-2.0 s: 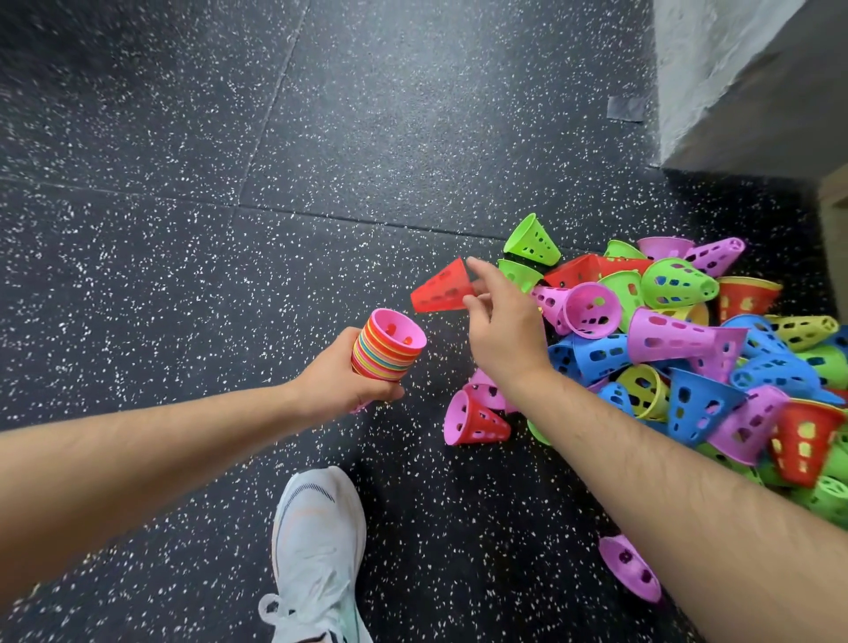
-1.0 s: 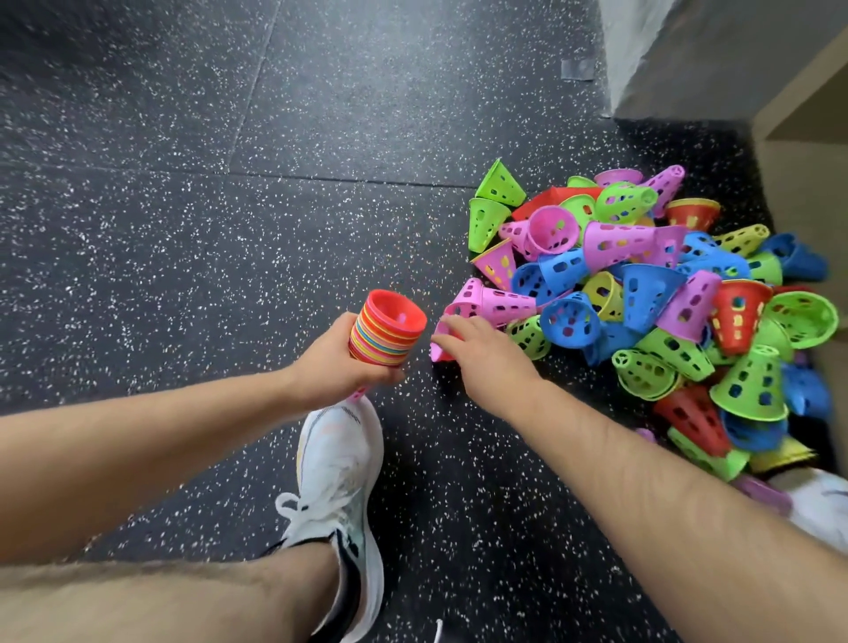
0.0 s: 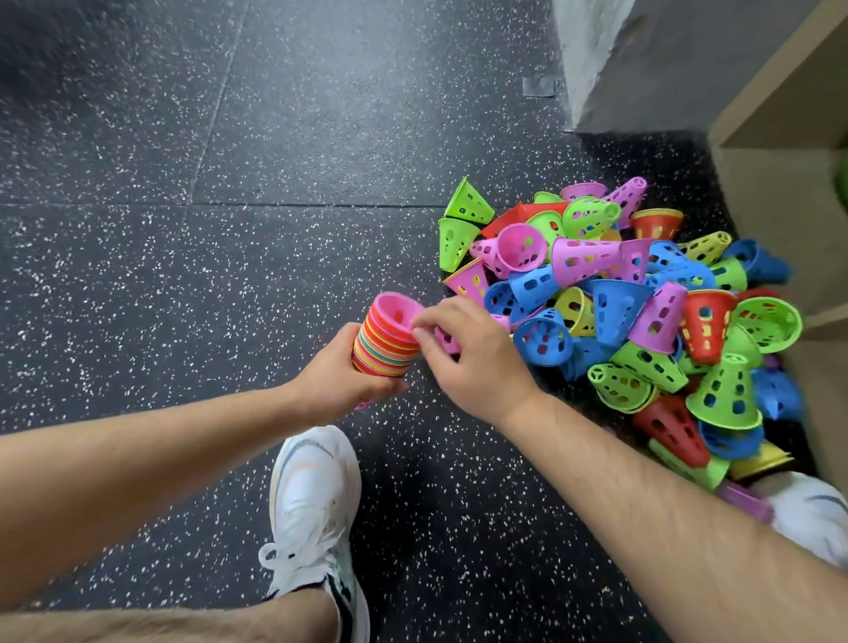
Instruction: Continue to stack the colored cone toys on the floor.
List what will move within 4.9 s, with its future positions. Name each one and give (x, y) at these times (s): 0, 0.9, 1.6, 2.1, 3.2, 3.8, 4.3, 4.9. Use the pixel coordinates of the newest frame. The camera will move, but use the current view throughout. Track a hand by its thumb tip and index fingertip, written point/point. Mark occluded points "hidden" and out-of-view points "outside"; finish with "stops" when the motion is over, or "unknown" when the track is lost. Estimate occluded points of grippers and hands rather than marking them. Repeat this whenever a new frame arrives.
stack of colored cones: (386, 342) (397, 346) (377, 341) (368, 318) (380, 328) (357, 324) (330, 330) (383, 333)
pink cone: (498, 323) (463, 332) (412, 286) (376, 292) hidden hidden hidden hidden
nested pink and yellow cones: (468, 281) (468, 281) (468, 281) (468, 281) (420, 264) (369, 300) (342, 306) hidden
pink cone: (448, 341) (448, 341) (448, 341) (448, 341) (448, 341) (448, 341) (388, 280) (399, 292)
left hand: (404, 391)/(381, 348) (406, 398)/(388, 355) (396, 389)/(373, 353) (386, 363)/(361, 326) (390, 376)/(369, 340) (374, 371)/(349, 348) (346, 377)/(324, 339) (384, 384)/(381, 332)
right hand: (423, 330)/(418, 323) (490, 340)/(447, 308) (440, 281)/(436, 278) (404, 286)/(401, 279) (448, 255)/(443, 252) (399, 282)/(389, 270) (398, 296)/(405, 293) (418, 304)/(412, 298)

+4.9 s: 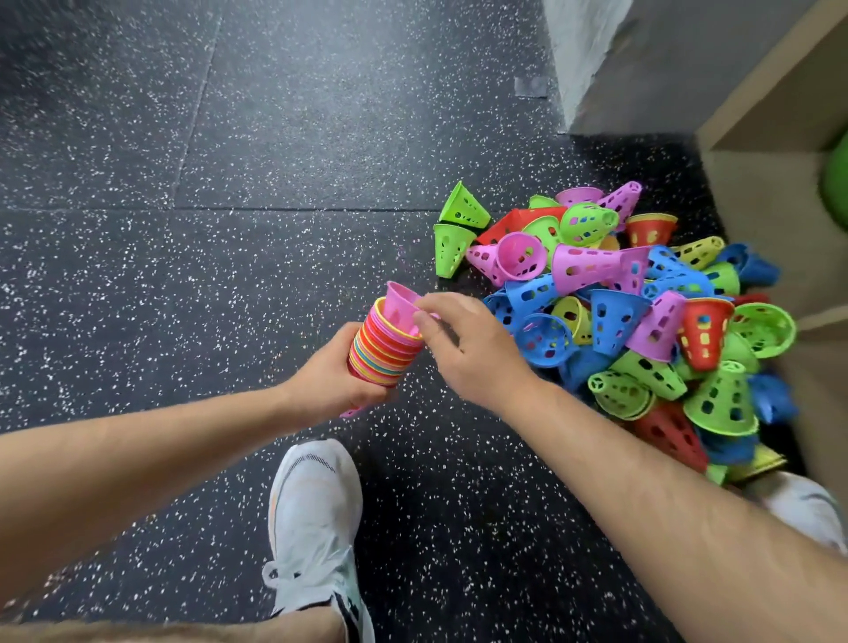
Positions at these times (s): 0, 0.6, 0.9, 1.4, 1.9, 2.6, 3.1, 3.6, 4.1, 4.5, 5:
stack of colored cones: (383, 346) (444, 369) (460, 368) (454, 373) (446, 368) (435, 370) (434, 372) (449, 373) (503, 417) (511, 436) (504, 426)
pink cone: (403, 308) (499, 358) (541, 361) (530, 370) hidden hidden hidden hidden hidden hidden hidden
blue cone: (543, 339) (543, 339) (543, 339) (558, 313) (479, 329) (443, 350) (444, 352) hidden hidden hidden hidden
green cone: (500, 366) (500, 366) (500, 366) (500, 366) (500, 366) (499, 367) (500, 357) (461, 352) (512, 394) (518, 409) (512, 404)
purple-pink cone: (589, 480) (589, 480) (589, 480) (589, 480) (589, 480) (589, 480) (589, 480) (589, 480) (605, 480) (602, 470) (602, 403)
left hand: (386, 399)/(380, 344) (452, 422)/(441, 367) (469, 420)/(457, 366) (467, 425)/(450, 371) (462, 415)/(443, 365) (444, 421)/(429, 370) (447, 424)/(429, 370) (459, 427)/(445, 375) (504, 478)/(496, 415) (502, 498)/(506, 436) (500, 485)/(497, 420)
right hand: (422, 318)/(414, 311) (511, 372)/(502, 356) (568, 404)/(554, 375) (564, 345)/(561, 337) (514, 331)/(507, 323) (502, 366)/(517, 371) (530, 365)/(522, 365) (500, 373)/(490, 360) (611, 487)/(600, 475) (606, 513)/(617, 468) (635, 421)/(641, 401)

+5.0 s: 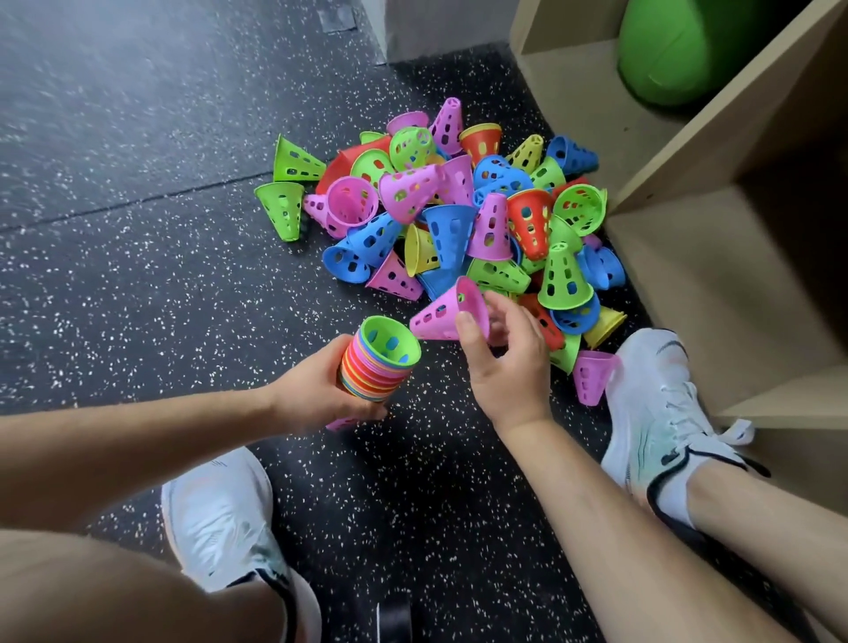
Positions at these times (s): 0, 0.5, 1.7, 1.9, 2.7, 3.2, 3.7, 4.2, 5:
stack of colored cones: (376, 363) (338, 319) (237, 250) (225, 226) (229, 211) (241, 224) (255, 263) (298, 261) (283, 268)
purple-pink cone: (450, 313) (318, 258) (178, 186) (163, 160) hidden hidden hidden hidden hidden
green cone: (281, 208) (281, 208) (246, 153) (214, 133) (233, 185) (249, 202) hidden hidden hidden
green cone: (297, 162) (297, 162) hidden hidden (279, 162) (242, 106) (245, 220) (305, 232) (288, 240)
pink cone: (351, 202) (351, 202) (351, 202) (351, 202) (351, 202) (351, 202) (351, 202) (351, 202) (323, 174)
left hand: (382, 418)/(373, 360) (348, 365)/(338, 311) (261, 289)/(234, 255) (255, 262)/(224, 232) (254, 250)/(225, 221) (264, 262)/(231, 222) (287, 308)/(256, 272) (320, 310)/(295, 275) (302, 312)/(279, 276)
right hand: (463, 316)/(479, 299) (342, 299)/(358, 264) (272, 140)/(268, 140) (251, 129)/(246, 128) (301, 163)/(281, 147) (278, 103)/(273, 103) (271, 237)/(271, 223) (352, 225)/(342, 222) (349, 167)/(338, 137)

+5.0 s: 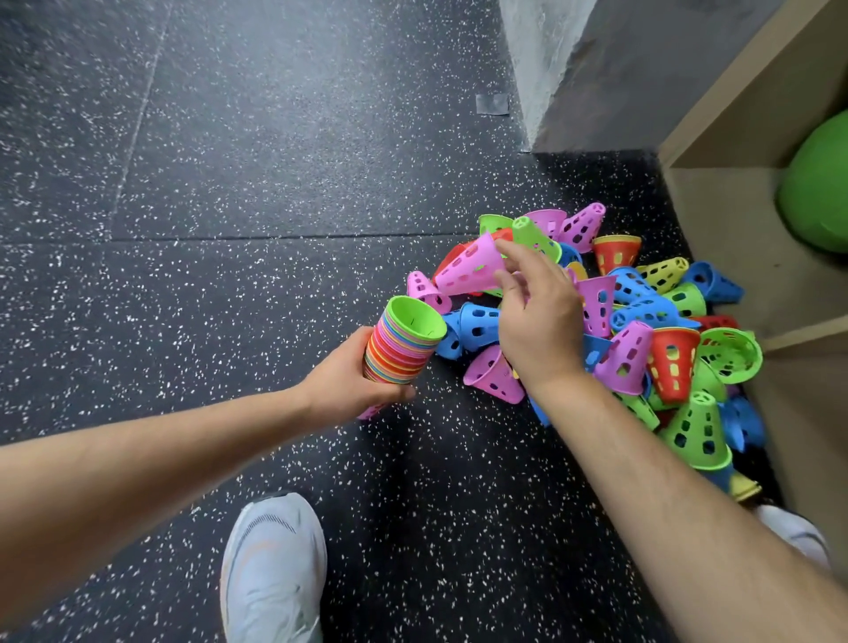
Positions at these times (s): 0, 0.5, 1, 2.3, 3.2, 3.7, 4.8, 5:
stack of colored cones: (401, 345) (387, 343) (381, 345) (429, 413) (458, 447) (429, 398) (364, 351) (368, 354)
pink cone: (470, 268) (401, 317) (395, 318) hidden hidden hidden hidden hidden
blue cone: (450, 337) (450, 337) (435, 327) (450, 387) (482, 424) hidden hidden hidden
purple-pink cone: (494, 375) (494, 375) (494, 375) (494, 375) (540, 438) (467, 359) (384, 325) (388, 328)
pink cone: (425, 289) (425, 289) (425, 289) (425, 289) (425, 289) (425, 289) (409, 286) (426, 272)
left hand: (412, 398)/(393, 349) (402, 397)/(378, 346) (394, 395)/(372, 348) (428, 479)/(419, 418) (453, 515)/(446, 448) (434, 461)/(418, 401) (375, 406)/(355, 364) (377, 410)/(358, 365)
right hand: (504, 272)/(501, 242) (457, 317)/(443, 306) (450, 338)/(443, 312) (501, 425)/(499, 406) (587, 488)/(577, 485) (516, 384)/(511, 374) (438, 314)/(429, 282) (450, 290)/(449, 285)

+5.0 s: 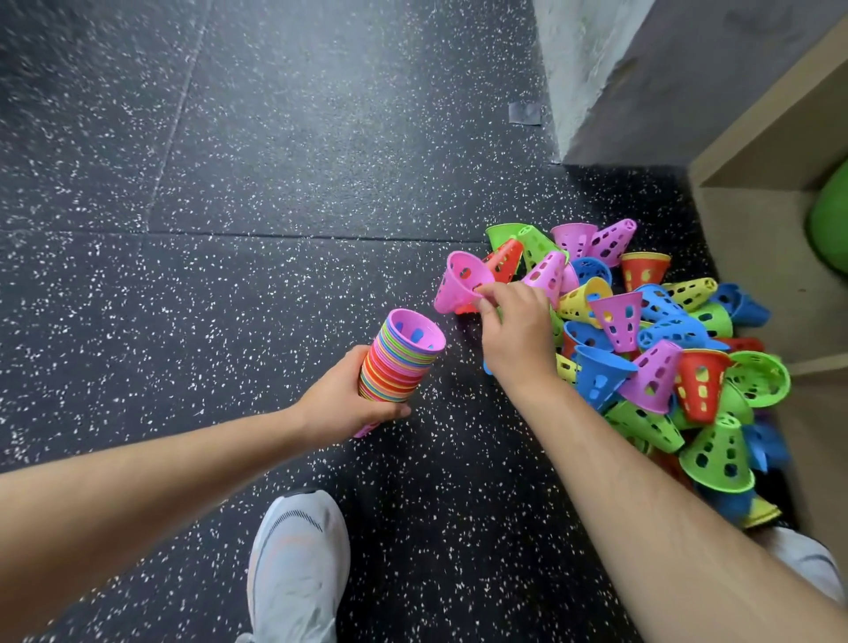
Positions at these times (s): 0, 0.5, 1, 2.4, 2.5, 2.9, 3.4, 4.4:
stack of colored cones: (399, 359) (428, 368) (447, 374) (457, 358) (455, 355) (444, 351) (425, 347) (508, 291)
pink cone: (461, 282) (452, 328) (459, 345) hidden hidden hidden hidden hidden
blue cone: hidden hidden (504, 355) (485, 330) (472, 325) (461, 321) (439, 313) hidden
green cone: (518, 311) (518, 311) (518, 311) (518, 311) (518, 311) (503, 303) (491, 298) (530, 235)
left hand: (407, 415)/(387, 369) (434, 425)/(416, 375) (452, 434)/(431, 384) (460, 415)/(443, 372) (459, 413)/(442, 369) (450, 408)/(435, 365) (435, 399)/(415, 358) (514, 365)/(488, 314)
right hand: (483, 300)/(481, 295) (484, 337)/(475, 326) (522, 373)/(499, 337) (492, 351)/(493, 329) (510, 333)/(511, 315) (504, 331)/(490, 290) (507, 325)/(505, 314) (554, 287)/(542, 212)

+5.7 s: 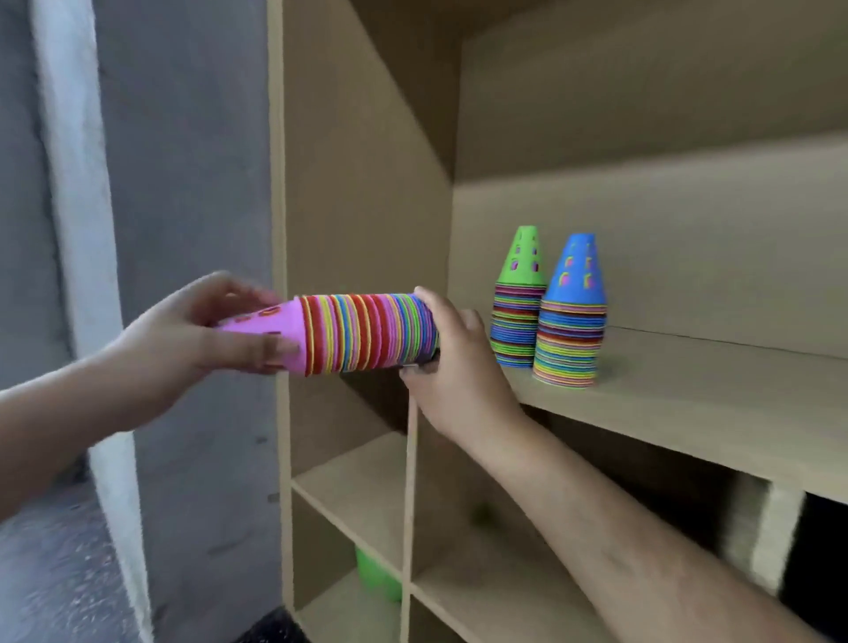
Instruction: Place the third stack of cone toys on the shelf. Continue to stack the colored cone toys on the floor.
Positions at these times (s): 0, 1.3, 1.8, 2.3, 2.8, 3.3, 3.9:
stack of colored cones: (347, 333) (726, 328) hidden hidden hidden hidden hidden
left hand: (292, 367)/(276, 317) (642, 348)/(624, 320) outside outside outside outside outside
right hand: (405, 364)/(418, 284) (671, 398)/(704, 364) outside outside outside outside outside

